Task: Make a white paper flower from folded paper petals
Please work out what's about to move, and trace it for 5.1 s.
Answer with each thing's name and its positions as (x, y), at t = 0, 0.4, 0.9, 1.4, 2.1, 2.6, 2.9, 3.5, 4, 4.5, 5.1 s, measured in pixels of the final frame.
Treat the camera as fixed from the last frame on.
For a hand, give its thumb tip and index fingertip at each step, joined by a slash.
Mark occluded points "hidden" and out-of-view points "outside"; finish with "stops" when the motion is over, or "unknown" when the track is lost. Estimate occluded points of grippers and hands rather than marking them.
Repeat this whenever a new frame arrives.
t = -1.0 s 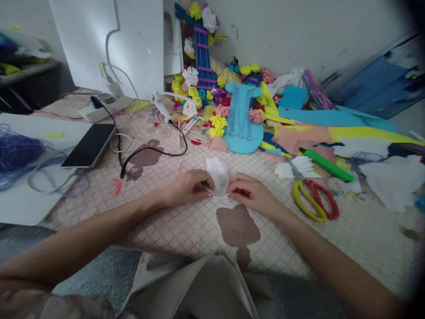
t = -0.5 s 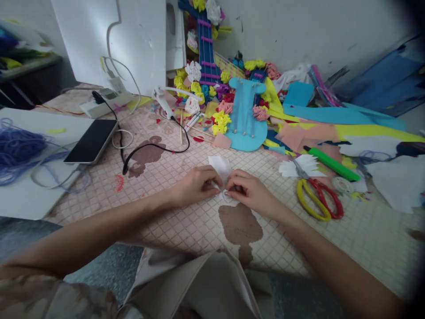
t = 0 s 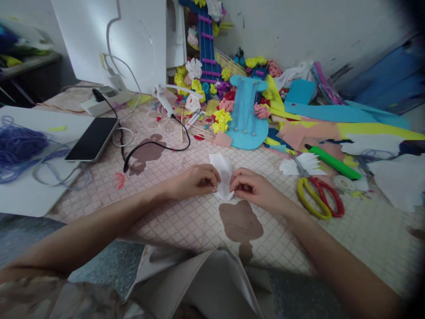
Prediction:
left hand: (216, 191)/(216, 192) (218, 190)/(217, 192) (217, 190)/(215, 191) (218, 187)/(218, 189) (219, 188)/(219, 187) (221, 198)/(219, 190) (220, 202)/(219, 190) (220, 191)/(225, 190) (218, 197)/(226, 192) (222, 198)/(227, 184) (221, 190)/(220, 180)
right hand: (235, 193)/(233, 195) (230, 192)/(231, 194) (230, 191)/(230, 193) (229, 191)/(231, 193) (229, 190)/(229, 190) (228, 196)/(226, 192) (226, 197)/(226, 192) (224, 195)/(228, 189) (238, 184)/(236, 183) (225, 193)/(231, 187) (222, 196)/(228, 184)

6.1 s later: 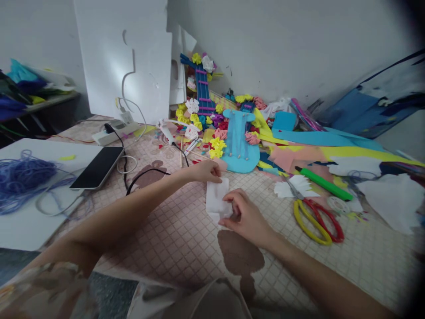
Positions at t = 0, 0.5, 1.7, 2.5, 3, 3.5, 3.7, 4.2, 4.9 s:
small white paper petal: (218, 197) (217, 191) (224, 226) (225, 216) (224, 204) (224, 199) (224, 201) (223, 196) (223, 196)
left hand: (221, 182)/(219, 178) (202, 182)/(211, 178) (207, 225)/(222, 217) (214, 207)/(228, 205) (208, 208)/(224, 201) (216, 214)/(220, 216) (211, 215)/(217, 213) (217, 211)/(216, 213) (216, 213)/(216, 213)
right hand: (222, 219)/(224, 203) (255, 188)/(253, 185) (239, 223)/(234, 225) (244, 217)/(234, 216) (239, 222)/(233, 208) (237, 220)/(229, 221) (237, 220)/(230, 219) (229, 215)/(229, 218) (226, 215)/(229, 217)

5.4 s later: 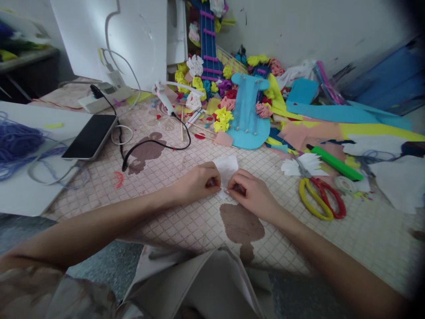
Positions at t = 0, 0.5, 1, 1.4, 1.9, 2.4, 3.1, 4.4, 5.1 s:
right hand: (229, 191)/(231, 192) (229, 190)/(232, 192) (229, 190)/(231, 189) (228, 193)/(229, 192) (229, 194)/(229, 186) (236, 196)/(234, 197) (231, 192)/(234, 195) stops

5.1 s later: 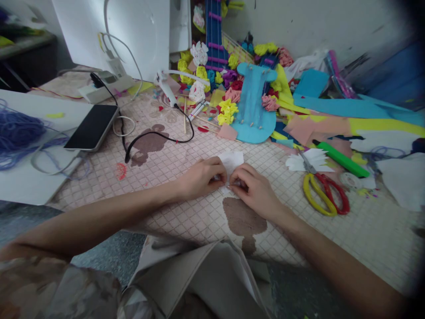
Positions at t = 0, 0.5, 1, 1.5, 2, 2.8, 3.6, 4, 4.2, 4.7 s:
small white paper petal: (230, 165) (231, 165) (230, 168) (229, 167) (231, 162) (230, 163) (224, 172) (227, 172) (227, 171) (235, 163)
left hand: (222, 181)/(225, 183) (220, 181)/(224, 183) (220, 190)/(223, 181) (215, 176)/(217, 174) (224, 184)/(226, 184) (227, 191)/(226, 192) (228, 154)/(227, 154) (231, 154)/(230, 152) (231, 151)/(231, 146) (226, 184)/(226, 179)
right hand: (232, 185)/(232, 185) (229, 191)/(230, 189) (229, 193)/(229, 188) (224, 190)/(229, 186) (236, 181)/(232, 182) (248, 162)/(242, 161) (235, 158)/(239, 156) (237, 156)/(244, 150) (239, 159)/(245, 156) (253, 159)/(245, 155)

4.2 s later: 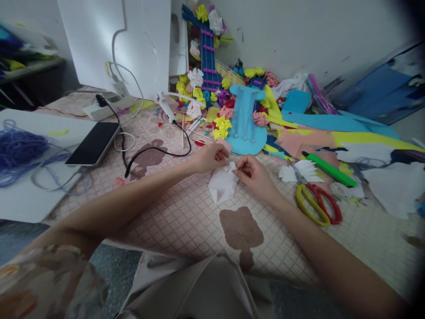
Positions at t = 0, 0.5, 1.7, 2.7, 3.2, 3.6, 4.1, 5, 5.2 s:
small white paper petal: (223, 183) (230, 176) (228, 189) stops
left hand: (227, 164)/(226, 159) (222, 197)/(222, 192) (212, 192)/(213, 194) (212, 193)/(211, 195) (212, 195)/(209, 195) (213, 192)/(210, 192) stops
right hand: (234, 172)/(240, 169) (247, 171)/(240, 168) (244, 200)/(240, 196) (243, 201)/(240, 202) (243, 199)/(242, 202) (243, 196)/(243, 199) stops

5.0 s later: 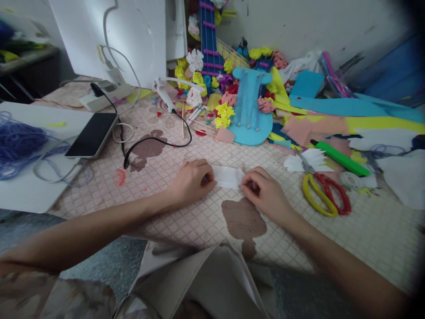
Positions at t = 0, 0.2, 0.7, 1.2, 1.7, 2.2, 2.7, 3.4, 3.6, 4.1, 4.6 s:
small white paper petal: (228, 177) (227, 177) (229, 176) (229, 177) (228, 177) (227, 177) (229, 180) (233, 170) (231, 168) (232, 173) (235, 174)
left hand: (213, 182)/(210, 182) (213, 182)/(211, 181) (225, 184)/(215, 182) (212, 180)/(217, 180) (214, 180)/(216, 181) (212, 179)/(214, 165) (230, 177)/(231, 168) (230, 169)/(227, 167) (229, 179)/(224, 170) (212, 169)/(219, 168) (211, 159)/(219, 157)
right hand: (245, 186)/(244, 187) (245, 186)/(244, 187) (234, 185)/(241, 186) (246, 187)/(243, 187) (244, 188)/(242, 188) (252, 180)/(253, 178) (261, 173)/(260, 171) (234, 198)/(236, 186) (244, 188)/(239, 187) (250, 188)/(247, 186) (260, 183)/(258, 184)

